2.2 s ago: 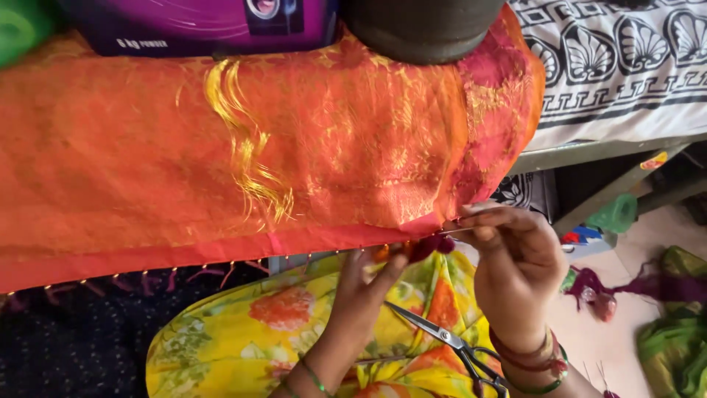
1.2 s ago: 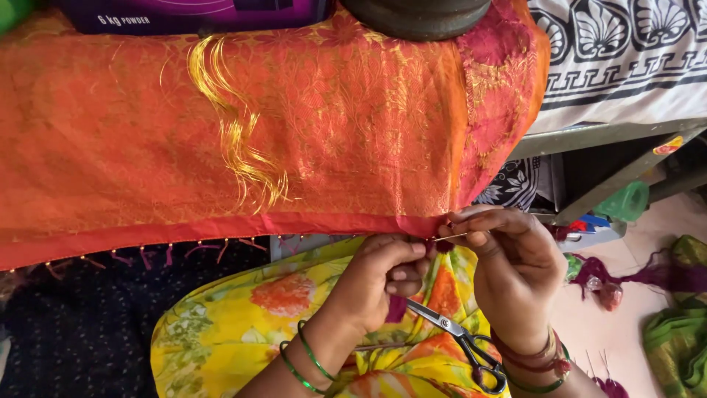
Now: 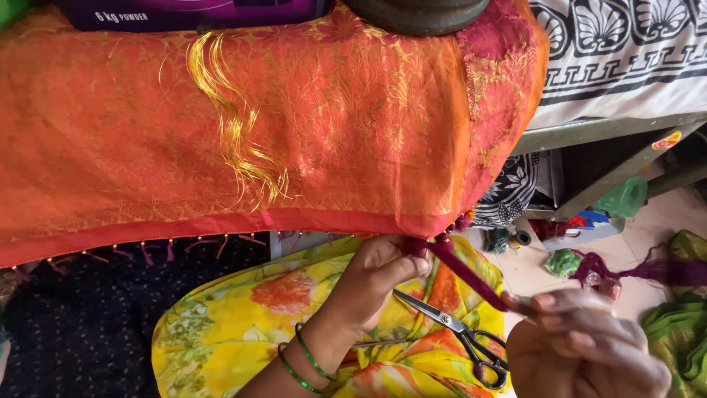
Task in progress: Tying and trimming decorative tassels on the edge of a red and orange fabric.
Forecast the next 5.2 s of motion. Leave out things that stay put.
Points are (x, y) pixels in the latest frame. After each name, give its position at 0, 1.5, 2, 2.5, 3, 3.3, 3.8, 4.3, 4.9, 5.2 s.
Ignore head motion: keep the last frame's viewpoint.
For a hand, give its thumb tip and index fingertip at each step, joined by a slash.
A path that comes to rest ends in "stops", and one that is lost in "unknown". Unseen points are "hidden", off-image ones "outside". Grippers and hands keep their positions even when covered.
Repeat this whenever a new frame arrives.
maroon thread tassel: (462, 269) (442, 273) (405, 256) (410, 238) (413, 239) (403, 250) (409, 255) (395, 228) (392, 244) (389, 250)
pink plastic comb: hidden hidden hidden hidden hidden hidden hidden (338, 337) (326, 357) (401, 337)
left hand: (420, 266)/(428, 257) (413, 262)/(419, 247) (401, 254)/(417, 255) (387, 269)/(388, 262) (411, 242)/(410, 240) (407, 260)/(389, 250) (408, 235)/(420, 238) (394, 214)/(402, 213) (397, 221)/(409, 230) (401, 223)/(411, 237)
right hand: (574, 349)/(591, 345) (537, 308)/(533, 300) (460, 282)/(438, 264) (422, 238)/(410, 252) (431, 236)/(412, 213) (407, 232)/(397, 243) (419, 255)/(408, 258) (371, 344)/(363, 335) (359, 368)/(346, 350) (441, 314)/(419, 300)

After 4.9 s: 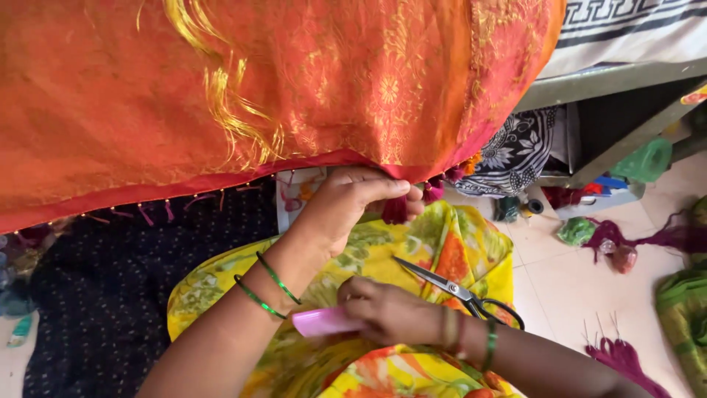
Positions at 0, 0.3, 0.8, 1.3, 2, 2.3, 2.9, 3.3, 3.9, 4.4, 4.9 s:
maroon thread tassel: (394, 209) (391, 215) (386, 204) (388, 211) (393, 206) (393, 210) (404, 220) (401, 207) (415, 204) (405, 210) (409, 227)
pink plastic comb: (327, 322) (410, 285) (486, 200) (485, 214) (488, 216) (501, 242) (525, 234) (368, 327) stops
left hand: (399, 185)/(411, 194) (403, 186)/(414, 201) (396, 186)/(406, 195) (397, 180)/(408, 192) (400, 182)/(410, 194) (402, 189)/(414, 202) (398, 196)/(411, 197) (402, 205)/(409, 207) (403, 200)/(401, 192) (408, 220)/(405, 217) (411, 207)/(422, 202)
right hand: (362, 335)/(349, 317) (444, 278)/(420, 263) (461, 223)/(422, 197) (443, 243)/(408, 239) (457, 238)/(424, 218) (504, 272)/(504, 256) (548, 241)/(567, 236) (427, 279)/(422, 255) (418, 212)/(406, 222) (412, 197)/(400, 197) (418, 208)/(403, 225)

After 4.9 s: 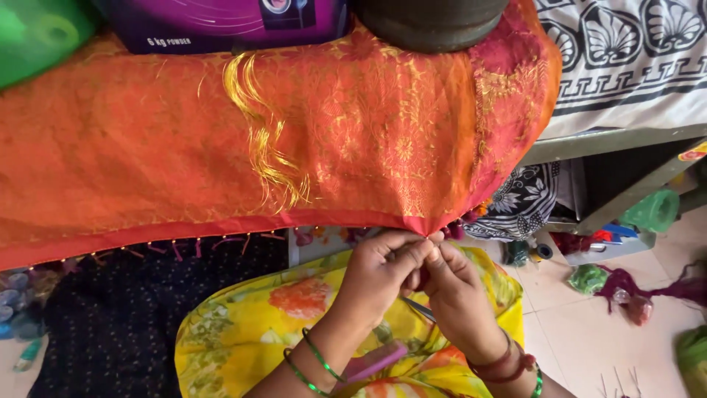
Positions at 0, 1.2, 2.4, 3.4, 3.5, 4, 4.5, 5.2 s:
maroon thread tassel: (424, 265) (424, 237) (424, 246) hidden hidden (423, 250) (419, 251) (425, 263)
single gold thread strand: hidden (263, 121) (473, 259) (437, 283) (423, 270) (435, 290) (430, 301) (433, 250)
left hand: (426, 247)/(436, 242) (433, 232)/(431, 229) (413, 234)/(422, 232) (438, 247)/(448, 251) (432, 250)/(444, 251) (416, 236)/(427, 240) (412, 235)/(422, 236) (429, 262)/(434, 261)
right hand: (433, 248)/(418, 263) (269, 90)/(280, 79) (542, 300)/(535, 299) (439, 306)/(419, 273) (428, 304)/(403, 260) (483, 322)/(475, 301) (495, 337)/(488, 316) (466, 249)/(454, 237)

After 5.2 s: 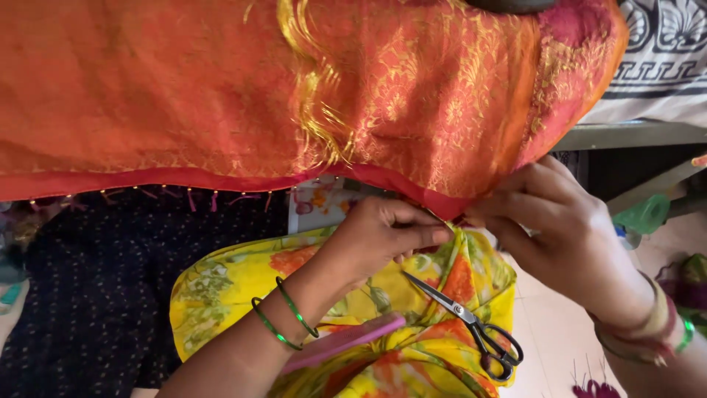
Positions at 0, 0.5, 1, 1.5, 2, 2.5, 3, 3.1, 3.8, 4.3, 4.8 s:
maroon thread tassel: (437, 238) (409, 219) (409, 219) (432, 220) (431, 223) (430, 226) (432, 226) (434, 227) (436, 221) (438, 217) (433, 224)
single gold thread strand: (450, 224) (413, 206) (434, 208) (442, 224) (439, 223) (435, 221) (444, 222) (448, 221) (448, 218) (448, 215) (432, 218)
left hand: (442, 237)/(446, 237) (413, 217)/(422, 209) (422, 218)/(417, 211) (428, 227)/(430, 220) (418, 227)/(421, 211) (428, 232)/(430, 226) (427, 235)/(430, 226) (429, 235)/(430, 227) (414, 218)/(413, 210) (432, 223)/(427, 215) (417, 210)/(407, 207)
right hand: (487, 225)/(478, 211) (417, 206)/(398, 194) (439, 202)/(431, 184) (473, 255)/(455, 243) (435, 196)/(418, 186) (447, 238)/(451, 220) (459, 238)/(459, 223) (471, 240)/(465, 230) (430, 207)/(406, 194) (455, 219)/(453, 212) (445, 219)/(438, 218)

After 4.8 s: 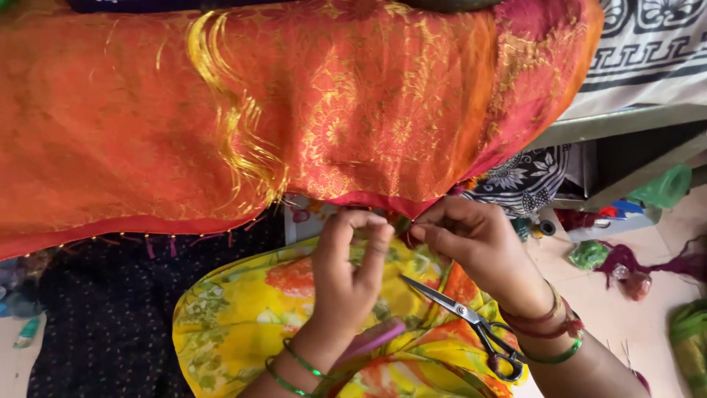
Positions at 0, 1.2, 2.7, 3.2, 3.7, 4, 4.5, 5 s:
single gold thread strand: (407, 232) (430, 231) (420, 229) (417, 231) (425, 236) stops
left hand: (387, 227)/(378, 224) (418, 250)/(420, 242) (412, 248)/(405, 243) (408, 247)/(408, 246) (403, 254)/(404, 249) (419, 264)/(418, 260) (405, 240)/(440, 221) (400, 248)/(408, 232)
right hand: (422, 231)/(416, 230) (448, 249)/(436, 237) (434, 249)/(423, 235) (434, 250)/(424, 237) (443, 238)/(438, 231) (454, 214)/(456, 208) (437, 253)/(437, 243) (449, 240)/(448, 232)

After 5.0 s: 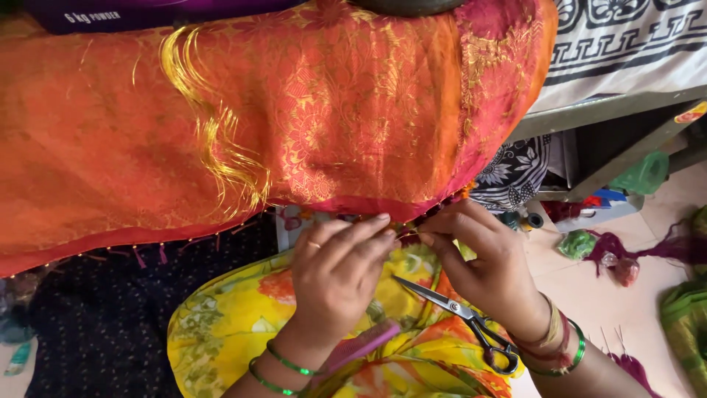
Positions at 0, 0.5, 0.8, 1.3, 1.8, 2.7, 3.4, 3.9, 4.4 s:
maroon thread tassel: (408, 238) (408, 238) (397, 236) (391, 226) (396, 226) (392, 242) (398, 226) (394, 234) hidden
single gold thread strand: (407, 230) (396, 233) (401, 230) (403, 223) (405, 222) (392, 230) (408, 227) hidden hidden
left hand: (382, 248)/(389, 232) (380, 221)/(371, 226) (386, 231)/(380, 236) (396, 240)/(396, 233) (394, 239)/(393, 234) (373, 227)/(362, 228) (395, 238)/(392, 239) (388, 239)/(388, 235) (385, 242)/(378, 235)
right hand: (430, 237)/(428, 229) (430, 246)/(400, 239) (441, 237)/(420, 227) (422, 239)/(416, 229) (429, 235)/(427, 208) (432, 246)/(423, 244) (434, 249)/(422, 241) (409, 227)/(407, 203) (403, 234)/(392, 219)

